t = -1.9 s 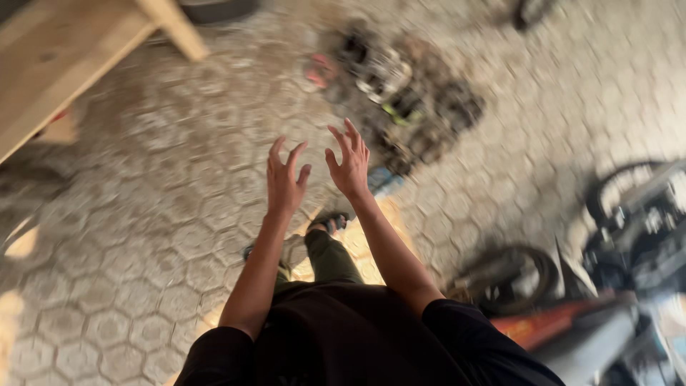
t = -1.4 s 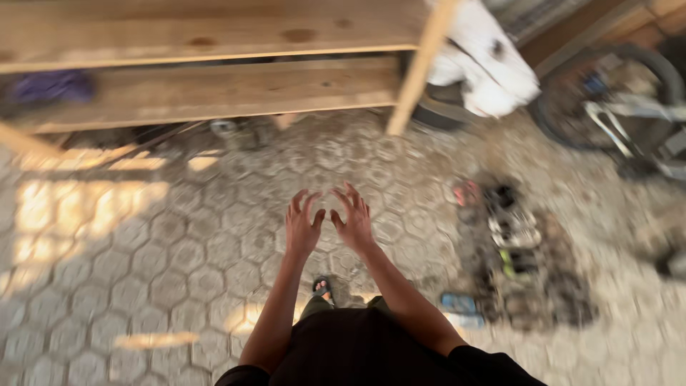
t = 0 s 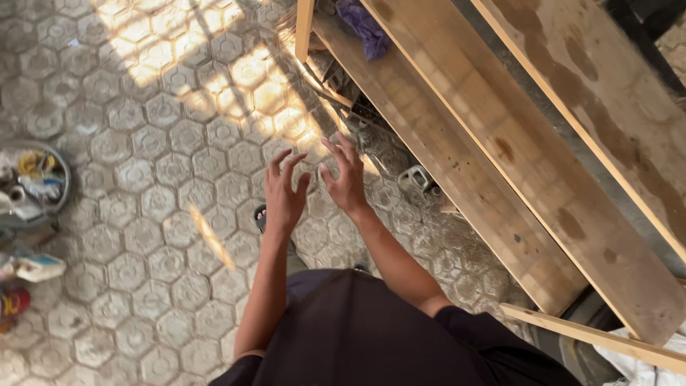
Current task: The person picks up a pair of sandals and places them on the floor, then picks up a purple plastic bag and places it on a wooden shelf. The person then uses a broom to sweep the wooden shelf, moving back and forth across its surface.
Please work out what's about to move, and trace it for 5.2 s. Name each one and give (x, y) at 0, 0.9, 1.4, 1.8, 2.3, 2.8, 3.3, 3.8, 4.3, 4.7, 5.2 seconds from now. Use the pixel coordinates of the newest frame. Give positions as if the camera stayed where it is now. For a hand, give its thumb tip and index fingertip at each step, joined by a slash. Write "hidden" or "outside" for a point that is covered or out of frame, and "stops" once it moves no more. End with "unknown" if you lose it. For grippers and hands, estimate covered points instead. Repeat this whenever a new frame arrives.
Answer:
brown flip-flop sandal: hidden hidden hidden hidden hidden (320, 29) (320, 29) (314, 26) outside outside outside
left hand: (307, 176)/(302, 155) outside outside outside outside outside outside outside outside outside outside
right hand: (321, 167)/(325, 141) outside outside outside outside outside outside (314, 4)/(312, 11) outside outside outside

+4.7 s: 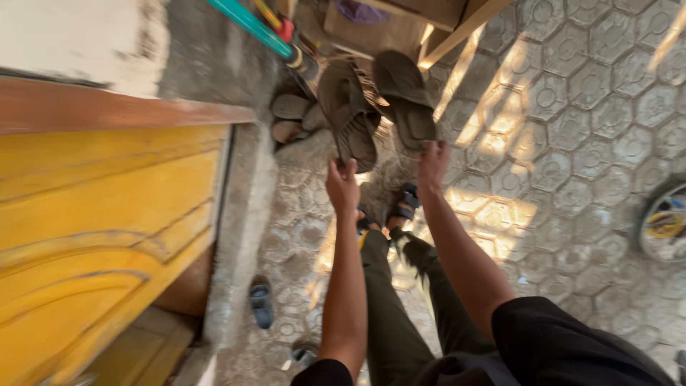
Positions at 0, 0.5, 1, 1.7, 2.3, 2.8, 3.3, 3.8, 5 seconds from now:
brown flip-flop sandal: (346, 114) (342, 94) (365, 3) outside outside outside outside outside outside
brown flip-flop sandal: (406, 100) (393, 82) outside outside outside outside outside outside outside
left hand: (353, 157)/(346, 163) (343, 147)/(334, 154) (351, 66)/(347, 73) outside outside outside outside outside outside
right hand: (429, 140)/(428, 142) (404, 127)/(406, 130) (439, 45)/(436, 57) outside/(516, 4) outside outside outside outside outside

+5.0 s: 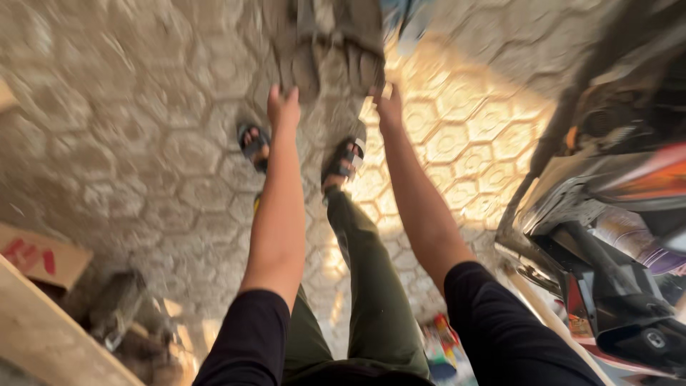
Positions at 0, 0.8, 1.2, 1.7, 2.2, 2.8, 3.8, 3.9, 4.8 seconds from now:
brown flip-flop sandal: (293, 43) (320, 30) (320, 30) (320, 30) (320, 30) hidden hidden hidden hidden
brown flip-flop sandal: (362, 41) (371, 16) (371, 16) (371, 16) (371, 16) hidden hidden hidden hidden
left hand: (297, 82)/(275, 78) (316, 89)/(312, 98) (342, 162)/(352, 138) outside outside outside outside outside outside
right hand: (369, 86)/(382, 75) (359, 88)/(365, 106) (388, 157)/(403, 161) outside outside outside outside outside outside

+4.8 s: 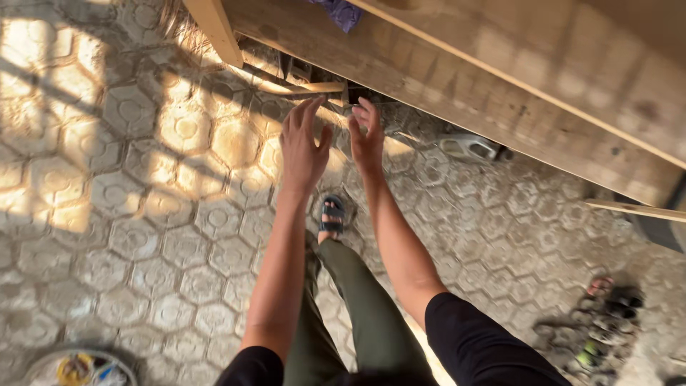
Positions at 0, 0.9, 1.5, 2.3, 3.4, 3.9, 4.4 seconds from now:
purple plastic bag: (340, 12) (330, 26) (334, 59) (328, 118) outside outside outside
left hand: (329, 128)/(320, 97) (332, 103)/(329, 83) (344, 90)/(332, 80) (339, 168)/(311, 150) outside outside outside
right hand: (350, 117)/(361, 99) (357, 63)/(363, 58) (349, 112)/(356, 106) (359, 170)/(369, 163) outside outside outside

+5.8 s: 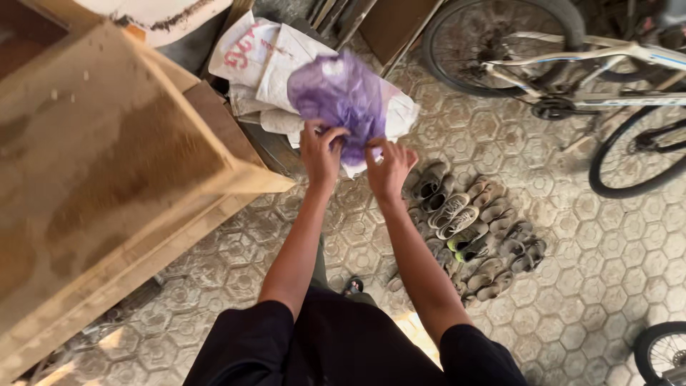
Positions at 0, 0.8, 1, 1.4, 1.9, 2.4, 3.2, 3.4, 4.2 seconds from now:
purple plastic bag: (338, 105) (326, 64) (295, 52) (295, 52) (295, 52) (295, 52) hidden hidden hidden
left hand: (340, 139)/(344, 129) (334, 137)/(324, 117) (328, 127)/(320, 127) (296, 147)/(291, 154) (220, 281)/(203, 274) outside outside outside outside
right hand: (369, 146)/(371, 142) (342, 125)/(345, 99) (334, 112)/(339, 115) (303, 137)/(301, 135) (190, 309)/(157, 286) outside outside outside outside

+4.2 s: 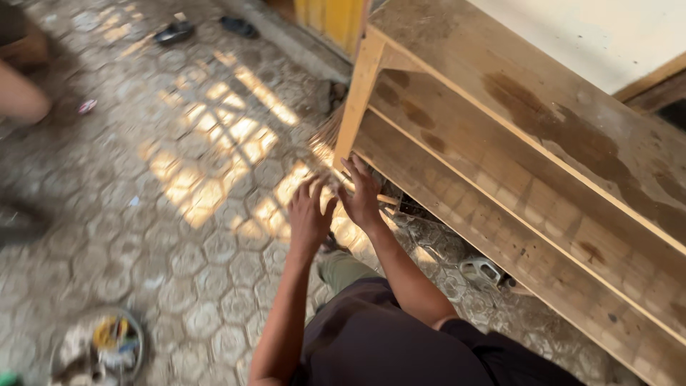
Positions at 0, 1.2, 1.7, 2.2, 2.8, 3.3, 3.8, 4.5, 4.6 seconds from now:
stick broom with teal handle: (328, 131) (328, 131) (392, 11) (381, 19) (336, 78) (339, 136) (325, 139) (342, 57) (349, 36)
left hand: (336, 201)/(327, 175) outside outside outside (335, 13)/(347, 2) (297, 74)/(324, 72) (336, 124)/(334, 125) outside outside
right hand: (333, 184)/(342, 159) outside outside outside (336, 20)/(351, 18) (334, 105)/(349, 114) (307, 99)/(334, 105) (340, 36)/(331, 33) (353, 26)/(343, 24)

